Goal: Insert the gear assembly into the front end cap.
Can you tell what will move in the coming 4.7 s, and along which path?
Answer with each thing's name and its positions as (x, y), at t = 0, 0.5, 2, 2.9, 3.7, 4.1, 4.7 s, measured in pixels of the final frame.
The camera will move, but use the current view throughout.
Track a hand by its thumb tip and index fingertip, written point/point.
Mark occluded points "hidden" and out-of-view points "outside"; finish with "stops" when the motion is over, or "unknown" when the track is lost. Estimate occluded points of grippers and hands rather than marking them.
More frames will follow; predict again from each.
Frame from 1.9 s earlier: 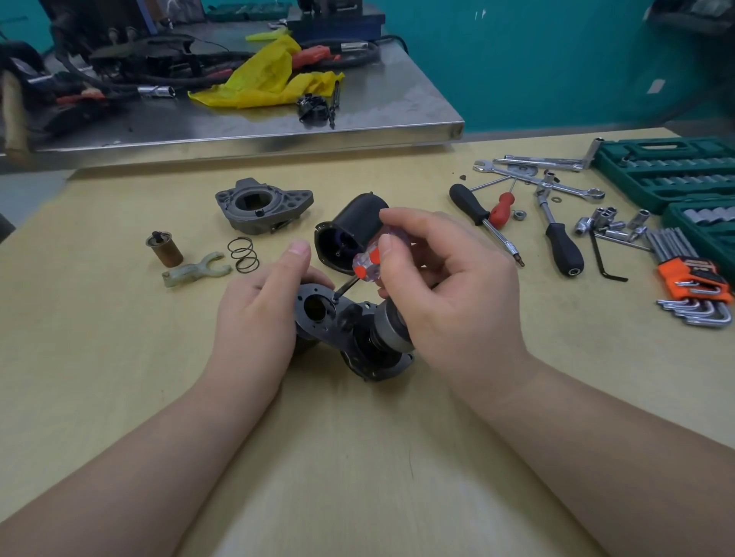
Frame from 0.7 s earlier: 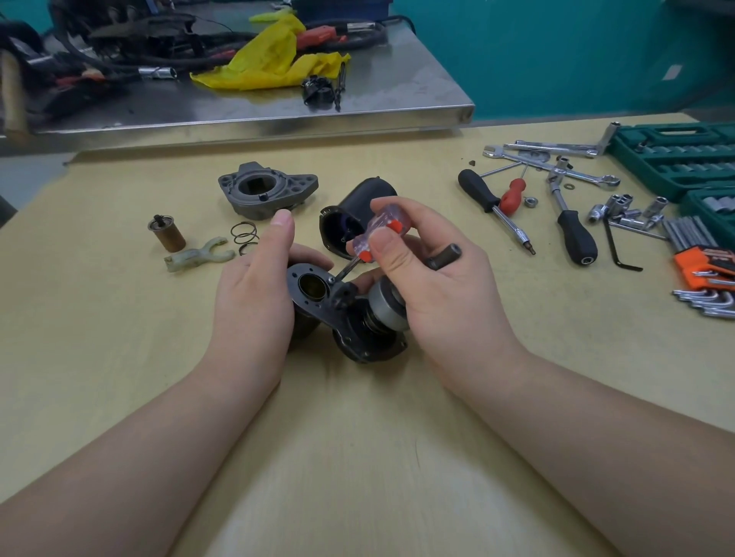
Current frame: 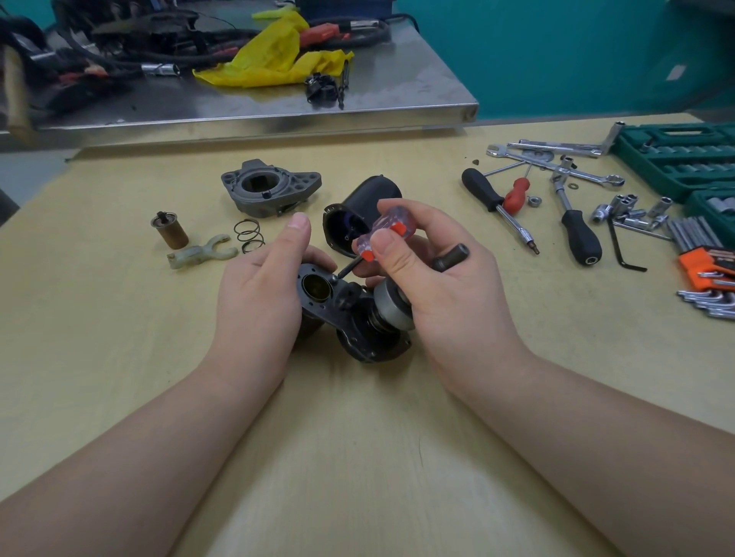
left hand: (296, 212)/(335, 266) (302, 212)/(334, 266) (299, 213)/(334, 266) (286, 210)/(328, 261) (269, 211)/(323, 263) stops
right hand: (376, 232)/(376, 208) (382, 228)/(380, 208) (386, 227)/(383, 207) (366, 240)/(360, 233) (367, 239)/(360, 237) (377, 232)/(367, 234) (368, 239)/(362, 240)

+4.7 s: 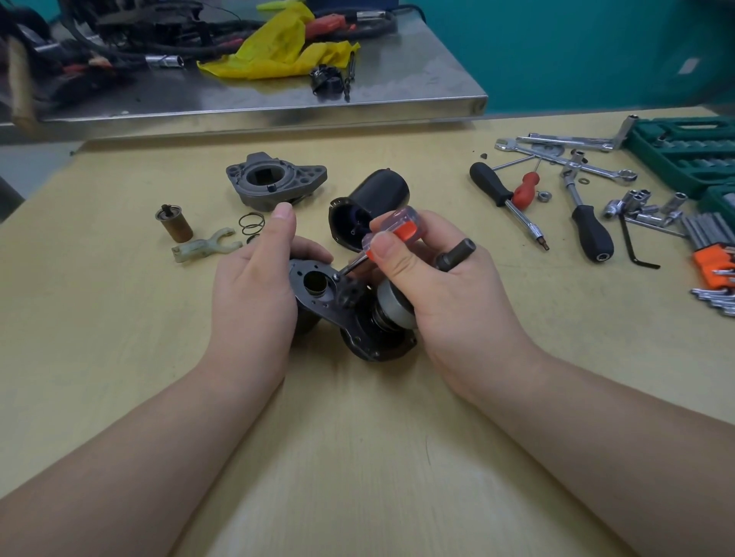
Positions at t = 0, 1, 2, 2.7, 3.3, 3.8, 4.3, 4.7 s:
stubby screwdriver with clear red handle: (387, 234) (395, 233) (395, 232) (396, 234) (398, 236) (391, 234) (406, 206) (414, 207)
starter gear assembly with pinion shaft: (365, 311) (369, 308) (371, 307) (372, 310) (374, 315) (370, 317) (392, 290) (397, 288)
left hand: (277, 202)/(329, 257) (266, 202)/(316, 247) (263, 198)/(317, 249) (262, 202)/(314, 251) (297, 214)/(326, 254) (309, 250)/(333, 268) (319, 244)/(348, 231) (335, 247)/(364, 261)
right hand: (376, 233)/(370, 234) (390, 228)/(377, 241) (389, 223)/(378, 236) (390, 226)/(377, 241) (387, 229)/(379, 245) (382, 233)/(373, 241) (393, 209)/(390, 217) (401, 212)/(397, 218)

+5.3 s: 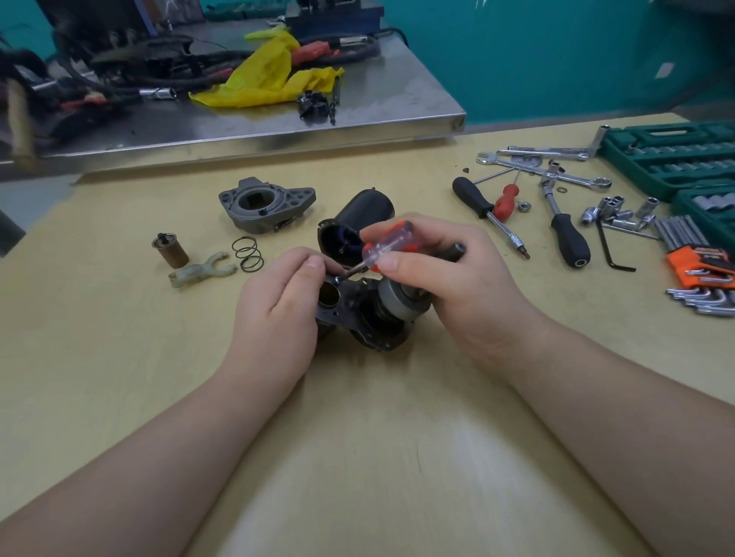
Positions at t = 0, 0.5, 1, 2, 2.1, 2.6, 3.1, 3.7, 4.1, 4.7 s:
stubby screwdriver with clear red handle: (385, 246) (374, 242) stops
right hand: (381, 256)/(365, 232) (394, 233)/(373, 194) (398, 231)/(379, 196) (393, 229)/(379, 198) (397, 231)/(378, 201) (389, 231)/(380, 194) (392, 228)/(378, 203) (387, 234)/(378, 201) (386, 235)/(376, 202) (398, 230)/(381, 206)

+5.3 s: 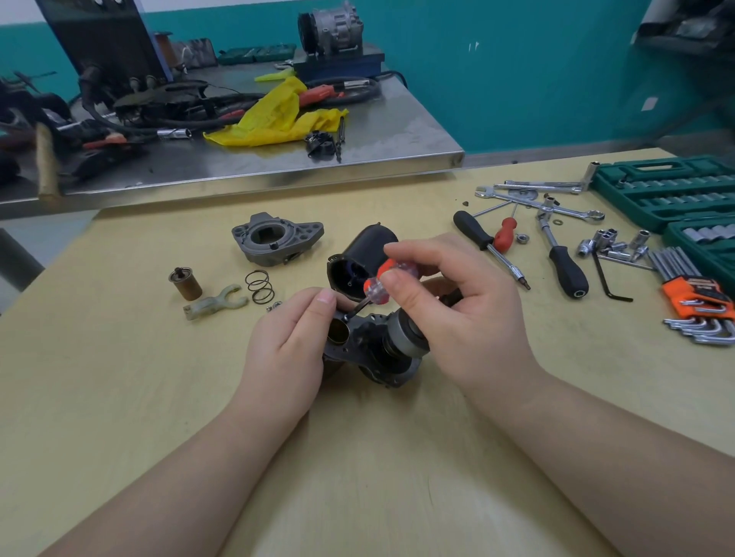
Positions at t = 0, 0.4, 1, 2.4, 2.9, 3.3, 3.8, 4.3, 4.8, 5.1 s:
right hand: (393, 275)/(389, 252) (394, 272)/(388, 245) (389, 280)/(386, 243) (393, 279)/(384, 250) (380, 286)/(384, 240) (384, 284)/(386, 256) (392, 284)/(383, 253) (383, 283)/(384, 249) (399, 275)/(387, 242) (398, 270)/(385, 242)

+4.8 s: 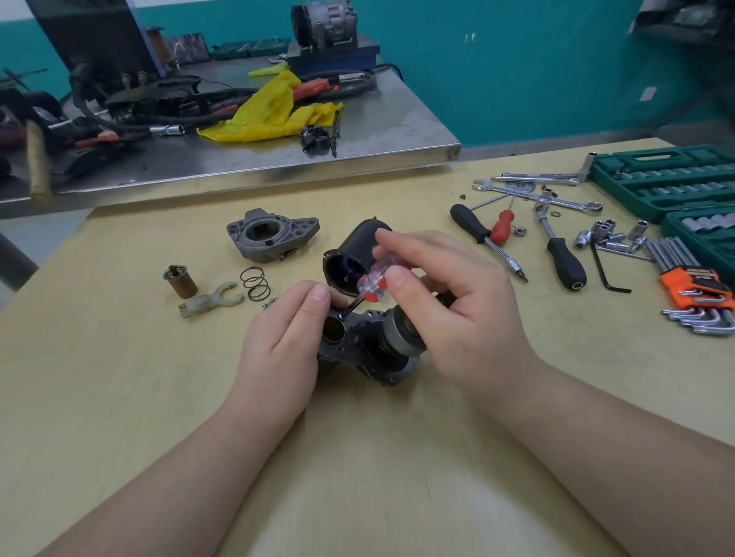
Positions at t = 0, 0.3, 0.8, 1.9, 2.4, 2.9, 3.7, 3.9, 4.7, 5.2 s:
stubby screwdriver with clear red handle: (374, 281) (374, 278) (374, 278) (380, 280) (436, 245) (412, 275) stops
starter gear assembly with pinion shaft: (371, 340) (371, 339) (371, 340) (375, 345) (383, 350) (379, 351) (377, 351) (377, 352) (377, 350) (392, 351)
small metal screw: hidden hidden hidden hidden (261, 326) (261, 326) (261, 326) (262, 327) (318, 247) (408, 221)
left hand: (318, 285)/(347, 303) (317, 283)/(348, 299) (316, 285)/(346, 300) (335, 294)/(346, 312) (342, 332)/(343, 325) (340, 328)/(340, 323) (338, 315)/(337, 324) (337, 315)/(337, 323) (371, 336)/(347, 312) (392, 395)/(369, 316)
right hand: (395, 269)/(382, 236) (393, 264)/(380, 236) (384, 275)/(372, 242) (394, 272)/(388, 247) (438, 241)/(439, 227) (415, 235)/(401, 231) (267, 287)/(274, 286) (264, 295)/(279, 292) (331, 234)/(322, 233) (429, 232)/(425, 222)

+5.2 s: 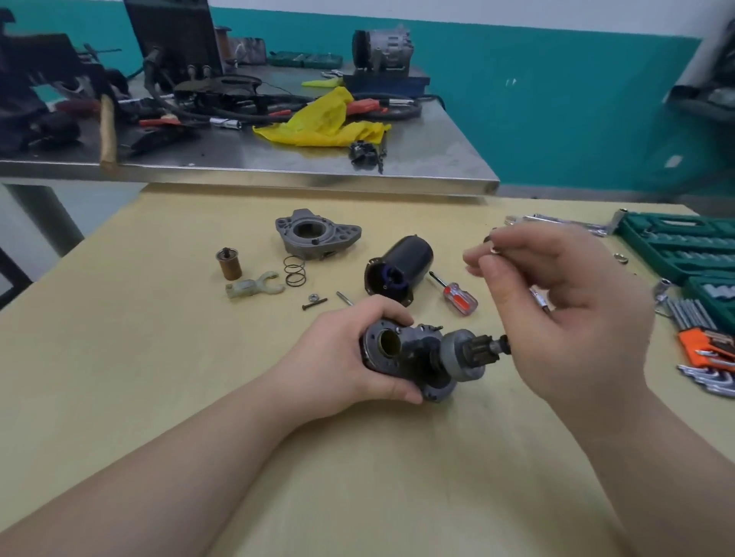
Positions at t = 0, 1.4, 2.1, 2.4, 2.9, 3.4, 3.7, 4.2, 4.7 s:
starter gear assembly with pinion shaft: (431, 357) (418, 316) stops
small metal screw: (488, 241) (401, 327) (399, 325) (407, 324) (399, 324) stops
left hand: (425, 398)/(413, 322) (423, 359)/(401, 305) (415, 358)/(400, 306) (419, 358)/(397, 306) (414, 360)/(402, 308) (412, 359)/(399, 305) (413, 358)/(397, 306) (425, 357)/(401, 303) (420, 358)/(398, 306)
right hand: (495, 254)/(495, 245) (409, 331)/(402, 324) (405, 329)/(397, 323) (410, 328)/(404, 324) (404, 325)/(399, 322) (405, 327)/(399, 324) (407, 328)/(401, 325) (410, 332)/(401, 327) (406, 329)/(399, 331)

